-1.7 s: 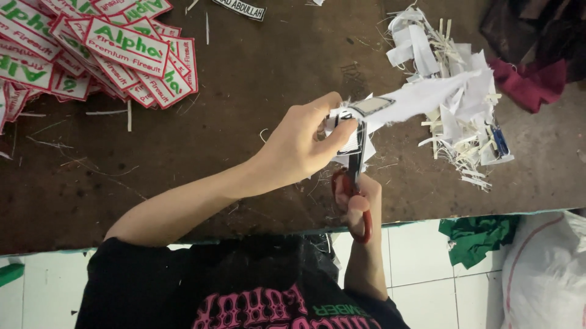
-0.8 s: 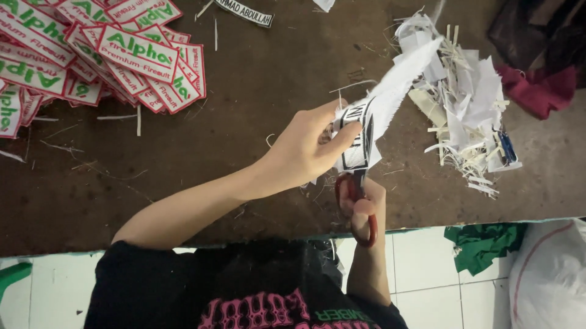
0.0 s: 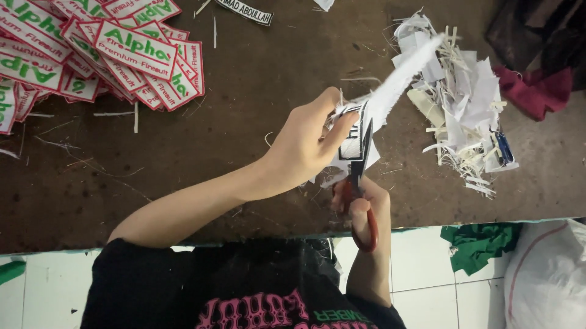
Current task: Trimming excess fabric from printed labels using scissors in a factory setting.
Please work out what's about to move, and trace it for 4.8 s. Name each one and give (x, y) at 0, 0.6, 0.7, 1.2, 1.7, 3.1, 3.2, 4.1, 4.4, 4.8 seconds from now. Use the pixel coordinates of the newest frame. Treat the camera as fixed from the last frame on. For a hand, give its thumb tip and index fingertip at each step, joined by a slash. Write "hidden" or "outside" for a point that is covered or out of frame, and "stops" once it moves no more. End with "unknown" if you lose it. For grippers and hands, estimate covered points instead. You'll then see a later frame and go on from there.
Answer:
red-handled scissors: (356, 179) (359, 180) (358, 179) (360, 180) (359, 182) (355, 193) (354, 194) (359, 182) stops
white HALIM name label: (353, 130) (351, 134) (351, 132) (354, 132) (355, 131) (354, 147) (355, 147) (353, 155) (350, 160) (352, 163)
left hand: (350, 117)/(342, 122) (352, 120)/(341, 126) (352, 121)/(341, 126) (356, 121)/(345, 129) (363, 122)/(356, 130) (360, 130)/(348, 141) (362, 132)/(348, 141) (356, 126)/(349, 129) (355, 128)/(344, 135) (358, 127)/(344, 133)
right hand: (361, 207)/(332, 199) (372, 210)/(334, 200) (370, 209)/(336, 201) (370, 207)/(331, 198) (365, 209)/(338, 203) (360, 203)/(339, 206) (355, 198)/(339, 204) (342, 188)/(344, 204) (341, 182)/(339, 198) (341, 183)/(333, 198)

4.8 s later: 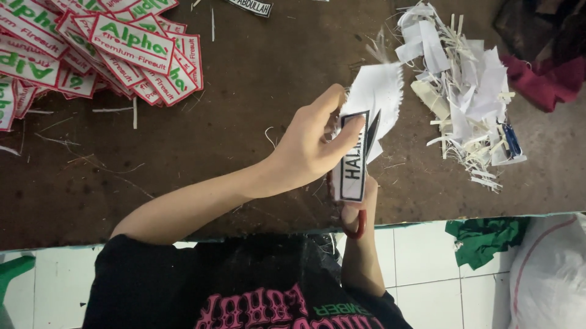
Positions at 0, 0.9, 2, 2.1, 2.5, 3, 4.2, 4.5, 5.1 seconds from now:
red-handled scissors: (362, 171) (361, 175) (358, 173) (358, 174) (357, 172) (360, 173) (360, 184) stops
white HALIM name label: (353, 156) (350, 161) (347, 157) (347, 157) (346, 159) (346, 167) (308, 155) (304, 155) (302, 155)
left hand: (359, 119)/(346, 125) (360, 124)/(346, 128) (357, 120)/(342, 129) (358, 119)/(342, 128) (358, 123)/(345, 131) (358, 133)/(345, 136) (343, 139)/(323, 147) (341, 136)/(318, 152) (337, 134)/(317, 152)
right hand: (343, 177)/(336, 192) (349, 183)/(338, 194) (356, 203)/(340, 199) (358, 203)/(340, 198) (347, 178)/(345, 190) (354, 189)/(339, 184) (363, 210)/(342, 194) (366, 216)/(340, 197) (365, 209)/(340, 201)

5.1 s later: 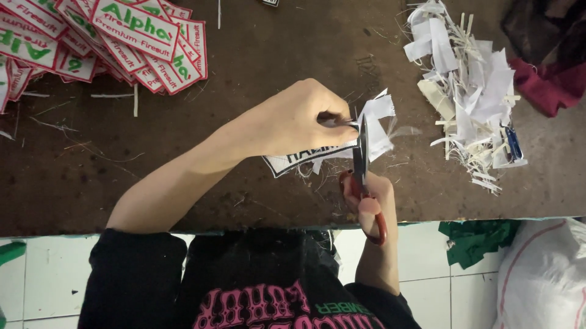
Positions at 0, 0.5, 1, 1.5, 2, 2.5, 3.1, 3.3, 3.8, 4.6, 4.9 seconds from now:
red-handled scissors: (363, 181) (362, 175) (375, 171) (396, 162) (434, 168) (370, 169) (370, 176) (369, 175) (371, 175) (368, 176) (367, 173)
white HALIM name label: (311, 151) (310, 153) (317, 147) (327, 168) (387, 146) (373, 123) (361, 113) (359, 117) (363, 119) (365, 118) (365, 114)
left hand: (349, 130)/(327, 148) (347, 131)/(328, 151) (351, 127)/(343, 137) (348, 158)/(346, 161) (388, 169)/(392, 152) (372, 136)/(382, 135) (374, 120)/(364, 126) (367, 122)/(360, 127) (369, 129)/(367, 135) (364, 130)/(369, 132) (368, 124)/(369, 131)
right hand: (373, 208)/(344, 198) (369, 210)/(350, 197) (391, 184)/(349, 195) (365, 164)/(361, 169) (403, 164)/(399, 171) (366, 176)/(341, 186) (377, 208)/(345, 191) (372, 204)/(345, 192) (377, 190)/(345, 191) (378, 205)/(345, 194) (376, 197)/(346, 191)

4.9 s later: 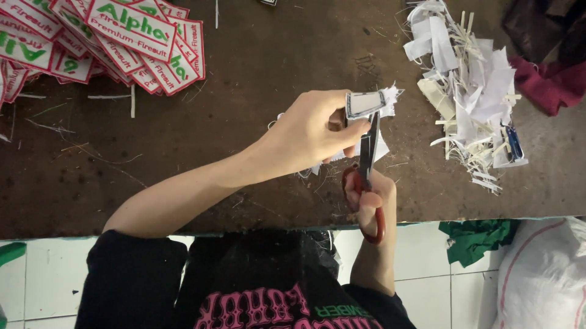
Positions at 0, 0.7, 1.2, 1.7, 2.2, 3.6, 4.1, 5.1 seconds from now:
white HALIM name label: (363, 115) (366, 113) (367, 124) (367, 128) (361, 125) (363, 135) (362, 140) (362, 144)
left hand: (366, 125)/(367, 133) (369, 125)/(371, 140) (367, 119)/(368, 133) (366, 122)/(368, 128) (363, 116)/(364, 127) (362, 125)/(356, 136) (363, 131)/(354, 146) (366, 127)/(358, 138)
right hand: (374, 199)/(344, 192) (372, 200)/(343, 188) (373, 200)/(339, 189) (371, 187)/(337, 197) (357, 205)/(355, 156) (376, 206)/(339, 179) (372, 193)/(336, 178) (359, 191)/(336, 180)

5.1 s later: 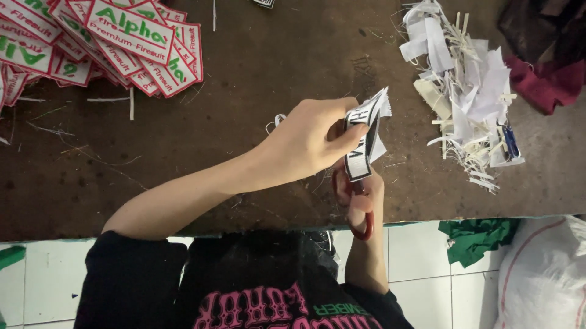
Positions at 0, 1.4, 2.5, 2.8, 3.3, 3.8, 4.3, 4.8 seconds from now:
red-handled scissors: (361, 183) (366, 175) (364, 168) (366, 168) (368, 168) (369, 177) (367, 180) (364, 179)
left hand: (362, 126)/(354, 137) (363, 130)/(360, 137) (363, 120)/(359, 123) (364, 116)/(360, 120) (368, 123)/(367, 127) (375, 130)/(375, 107) (376, 134)/(381, 121) (370, 130)/(371, 123)
right hand: (357, 190)/(334, 179) (369, 206)/(332, 183) (359, 198)/(337, 179) (355, 183)/(341, 175) (378, 213)/(336, 169) (372, 182)/(331, 165) (385, 216)/(337, 184) (379, 215)/(337, 190)

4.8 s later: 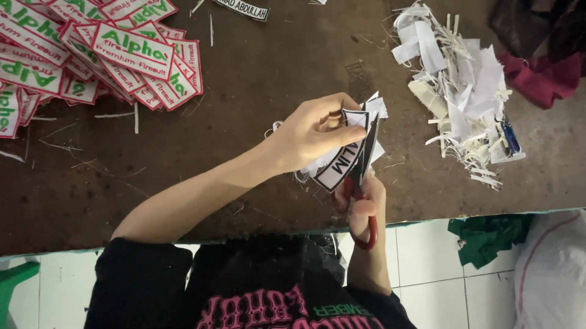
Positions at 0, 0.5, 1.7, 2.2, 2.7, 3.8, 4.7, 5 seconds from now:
red-handled scissors: (358, 180) (359, 180) (367, 182) (381, 174) (379, 175) (379, 174) (375, 166) (373, 164)
white HALIM name label: (347, 152) (349, 154) (348, 143) (356, 150) (356, 158) (353, 161) (356, 163) (350, 163)
left hand: (359, 133)/(361, 126) (359, 134)/(363, 124) (356, 121)/(349, 123) (362, 133)/(355, 135) (362, 139)/(356, 140) (363, 136)/(359, 133) (364, 136)/(361, 136) (362, 133)/(358, 138)
right hand: (372, 214)/(334, 193) (367, 209)/(338, 200) (349, 204)/(357, 179) (359, 198)/(386, 171) (363, 201)/(389, 171) (363, 199)/(388, 173) (357, 190)/(382, 175) (357, 192)/(383, 174)

